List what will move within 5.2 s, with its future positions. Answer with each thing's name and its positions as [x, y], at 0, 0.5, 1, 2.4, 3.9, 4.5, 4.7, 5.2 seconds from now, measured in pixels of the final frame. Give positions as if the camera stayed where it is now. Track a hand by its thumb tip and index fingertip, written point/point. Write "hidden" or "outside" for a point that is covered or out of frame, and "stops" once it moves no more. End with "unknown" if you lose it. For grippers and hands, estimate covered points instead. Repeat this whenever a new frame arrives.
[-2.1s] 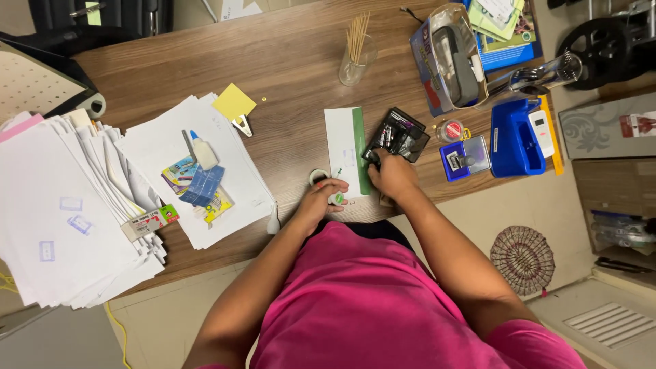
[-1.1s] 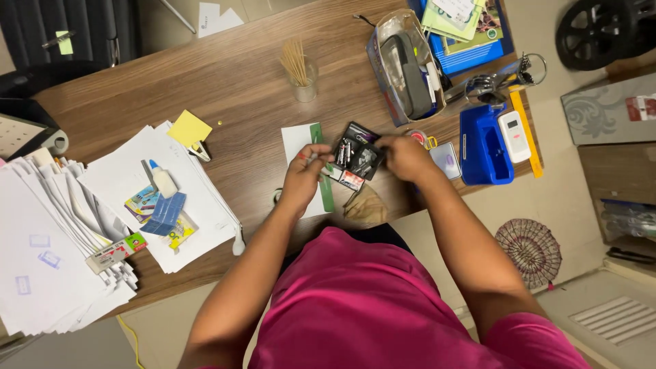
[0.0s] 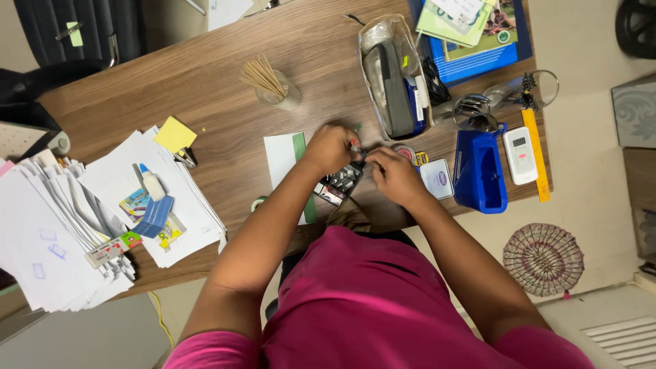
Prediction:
small white pointed tube: [222, 244] [222, 244] [222, 244] [222, 244] hidden [209, 251] [225, 234] [275, 202]
green tape roll: [259, 205] [259, 205] [259, 205] [259, 205] [245, 221] [231, 198] stops
left hand: [360, 159]/[357, 147] [362, 168]/[365, 157] [357, 146]/[365, 149] [318, 162]/[334, 150] [202, 228]/[204, 225] [206, 266]/[192, 254] [216, 247]/[208, 233] [246, 229]/[243, 209]
right hand: [374, 166]/[368, 159] [366, 170]/[372, 151] [363, 171]/[369, 156] [356, 175]/[358, 169] [232, 251]/[226, 240] [230, 249]/[225, 233] [224, 252]/[223, 237] [267, 213]/[267, 204]

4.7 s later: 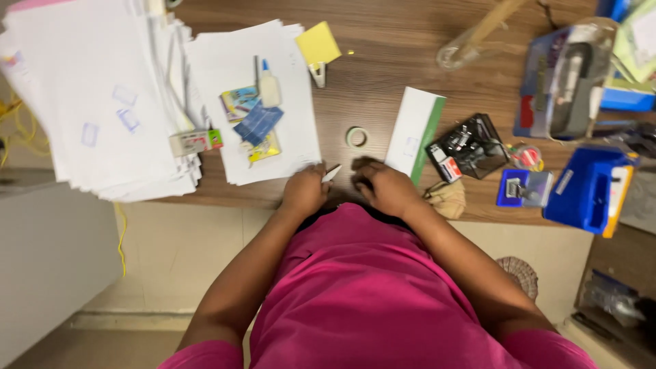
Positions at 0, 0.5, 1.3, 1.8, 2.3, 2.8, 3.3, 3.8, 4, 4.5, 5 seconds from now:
black mesh desk organizer: [467, 150] [467, 150] [467, 150] [467, 150] [474, 149] [482, 131] [486, 133] [494, 134] [476, 128] stops
small white pointed tube: [331, 173] [472, 155] [505, 141] [521, 134] hidden hidden hidden hidden [490, 102] stops
white envelope with green stripe: [414, 134] [414, 134] [414, 134] [414, 134] [414, 134] [414, 134] [414, 134] [414, 134] [414, 134] [410, 139] [400, 140]
left hand: [331, 184]/[323, 166] [444, 170]/[444, 149] [482, 151]/[476, 139] [481, 154]/[477, 140] [474, 162]/[485, 126] [496, 156]/[485, 110] [540, 124]/[535, 103] [542, 123]/[535, 109] [494, 119]/[492, 106] [413, 155]/[412, 137] [296, 188]/[299, 174]
right hand: [361, 189]/[359, 174] [483, 160]/[480, 152] [516, 139]/[506, 133] [538, 146]/[532, 122] [485, 185]/[487, 182] [517, 159]/[525, 143] [506, 175]/[518, 154] [513, 180]/[518, 159] [510, 186]/[508, 171] [470, 193]/[459, 186] [390, 190]/[385, 181]

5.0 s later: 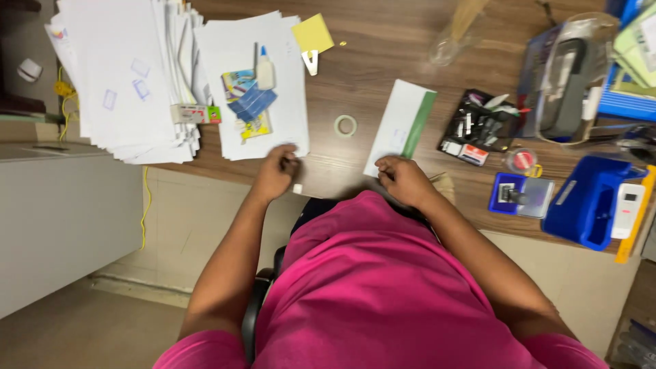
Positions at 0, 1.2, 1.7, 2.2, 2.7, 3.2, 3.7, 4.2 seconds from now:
green tape roll: [345, 126] [391, 154] [455, 152] [471, 122] [465, 121] stops
small white square piece: [297, 189] [318, 188] [357, 183] hidden hidden hidden [342, 189] [342, 189]
flat blue packet: [252, 103] [252, 103] [252, 103] [252, 103] [252, 103] [252, 103] [252, 103] [261, 119]
left hand: [291, 164]/[294, 151] [306, 183]/[317, 180] [361, 173]/[356, 169] [403, 173]/[397, 170] [375, 184]/[371, 180] [341, 182]/[340, 178] [216, 117]/[205, 123] [237, 123]/[236, 132]
right hand: [381, 174]/[378, 165] [371, 164]/[388, 139] [451, 164]/[476, 140] [484, 145]/[503, 104] [427, 194]/[422, 194] [385, 175]/[396, 176] [255, 105]/[260, 102] [256, 118]/[262, 118]

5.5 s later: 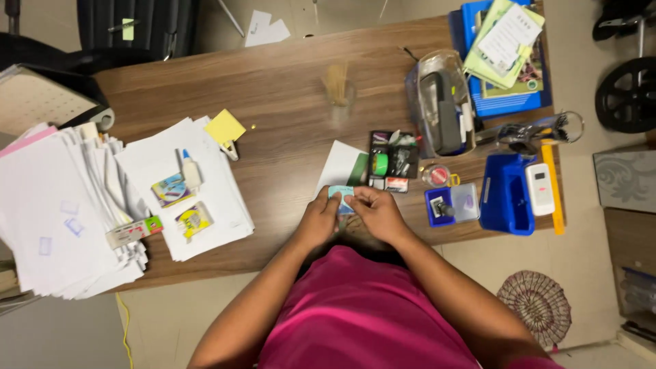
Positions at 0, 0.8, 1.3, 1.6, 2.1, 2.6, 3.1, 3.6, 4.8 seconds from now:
flat blue packet: [341, 199] [396, 175] [399, 172] [393, 179] [383, 190] hidden hidden hidden [360, 172]
white glue bottle with blue cap: [191, 171] [191, 171] [191, 171] [191, 171] [191, 171] [191, 171] [177, 173] [201, 171] [157, 178]
left hand: [338, 195]/[340, 200] [392, 160]/[397, 170] [402, 167]/[398, 163] [398, 168]/[397, 168] [380, 214]/[374, 191] [261, 243]/[253, 241] [174, 249]/[171, 229] [154, 229]/[149, 209] [173, 208]/[169, 180]
right hand: [349, 200]/[346, 198] [417, 171]/[412, 161] [447, 171]/[437, 164] [448, 173]/[439, 171] [397, 196]/[387, 202] [288, 217]/[277, 212] [171, 189]/[186, 179] [201, 174]/[209, 176] [190, 198]/[195, 187]

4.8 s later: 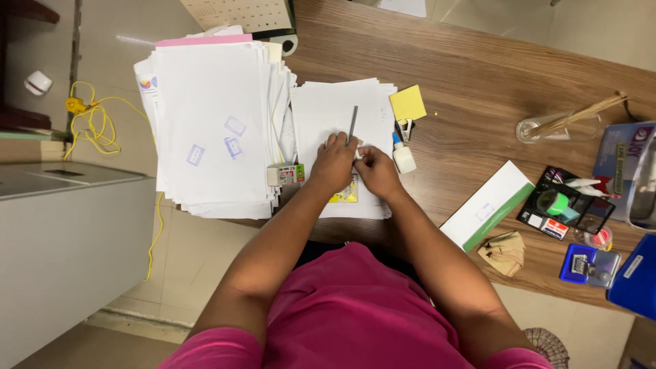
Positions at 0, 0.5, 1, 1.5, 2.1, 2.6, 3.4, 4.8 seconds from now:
white glue bottle with blue cap: [403, 156] [403, 156] [403, 156] [403, 156] [403, 156] [403, 156] [401, 155] [463, 202]
small blue and yellow chalk box: [338, 150] [344, 150] [352, 165] [348, 173] [299, 211] [312, 207] [335, 201] [493, 235]
small white chalk piece: [358, 154] [384, 146] [376, 163] hidden hidden hidden hidden hidden
left hand: [346, 170]/[355, 141] [354, 164]/[346, 139] [352, 173]/[348, 159] [341, 177]/[345, 154] [320, 217]/[299, 194] [333, 217]/[302, 185] [363, 216]/[343, 185] [533, 276]/[545, 236]
right hand: [358, 164]/[362, 155] [394, 154]/[387, 146] [383, 163]/[381, 156] [376, 173]/[373, 165] [317, 169]/[319, 159] [331, 167]/[335, 161] [403, 159]/[404, 153] [498, 247]/[480, 232]

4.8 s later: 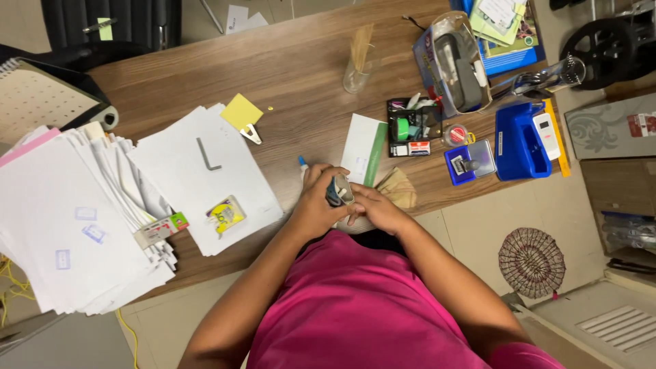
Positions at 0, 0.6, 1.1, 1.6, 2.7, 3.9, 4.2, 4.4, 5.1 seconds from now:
flat blue packet: [414, 131] [414, 131] [408, 137] [414, 136] [444, 117] [436, 119] [436, 120] [437, 121] [402, 108]
small blue and yellow chalk box: [339, 191] [406, 164] [401, 137] [403, 131] [413, 113] [418, 122] [414, 123] [415, 125] hidden
left hand: [360, 210]/[345, 173] [421, 178]/[406, 146] [414, 152]/[400, 117] [416, 145]/[399, 113] [421, 132]/[414, 97] [417, 140]/[419, 98] [420, 141]/[413, 104] [416, 137]/[414, 102] [378, 123]/[375, 114]
right hand: [351, 197]/[335, 192] [416, 172]/[403, 166] [420, 144]/[417, 121] [433, 137]/[431, 131] [471, 112]/[469, 108] [459, 115]/[456, 113] [460, 116]/[457, 113] [459, 118]/[456, 115] [421, 101]/[421, 95]

